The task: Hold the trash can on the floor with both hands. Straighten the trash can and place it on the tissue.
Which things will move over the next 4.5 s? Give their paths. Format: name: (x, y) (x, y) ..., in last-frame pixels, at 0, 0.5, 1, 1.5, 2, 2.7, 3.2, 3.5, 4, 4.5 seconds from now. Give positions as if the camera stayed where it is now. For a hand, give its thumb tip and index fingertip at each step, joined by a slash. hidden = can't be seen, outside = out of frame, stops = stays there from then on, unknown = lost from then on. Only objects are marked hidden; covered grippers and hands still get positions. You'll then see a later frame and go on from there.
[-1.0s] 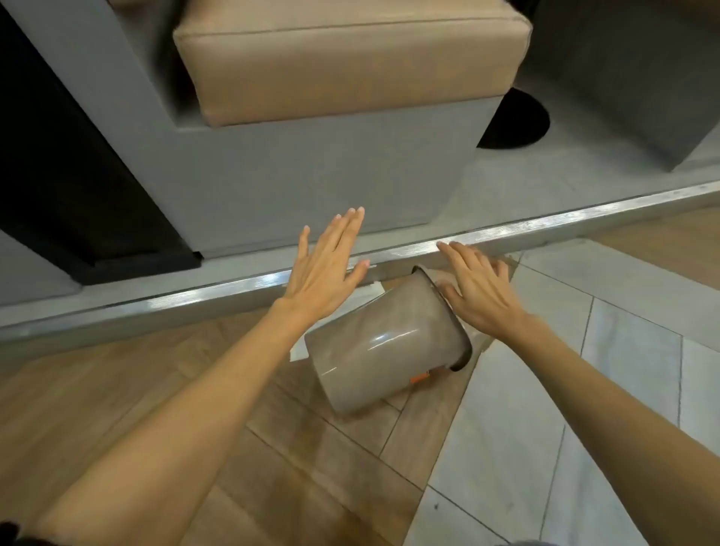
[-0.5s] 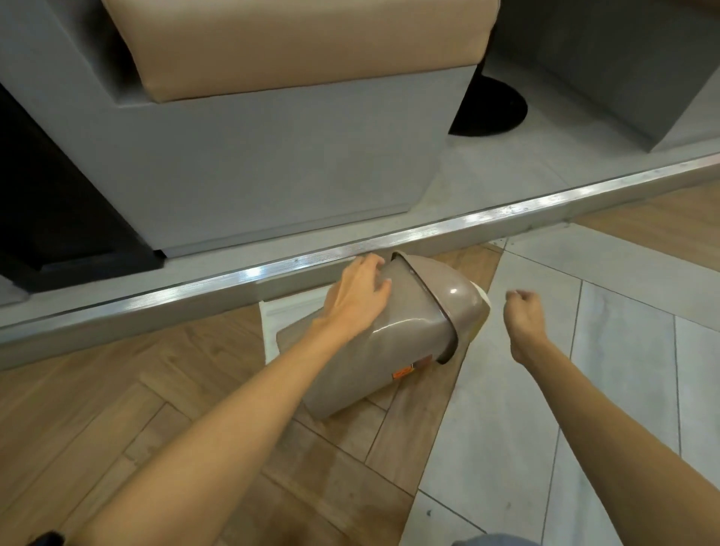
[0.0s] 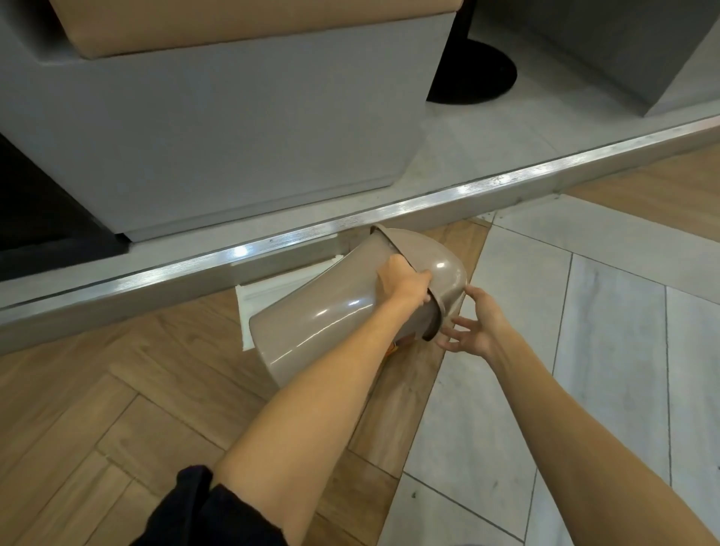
brown trash can with white swing lid: (358, 304) (361, 309) (331, 316) (281, 340) (275, 338) (265, 271) (267, 255) stops
left hand: (426, 272)/(424, 284) (402, 274)/(401, 283) (257, 310)/(259, 313) (182, 356)/(203, 355) (203, 330)/(206, 314) (210, 219)/(214, 236) (213, 202)/(223, 224) (213, 204)/(222, 226) (209, 201)/(214, 228) (211, 184)/(152, 178)
right hand: (458, 288)/(459, 302) (466, 286)/(452, 306) (403, 235)/(396, 264) (341, 277)/(349, 281) (325, 306)/(353, 275) (304, 206)/(309, 212) (302, 190)/(307, 198) (304, 191)/(309, 198) (300, 188)/(316, 197) (300, 172)/(319, 142)

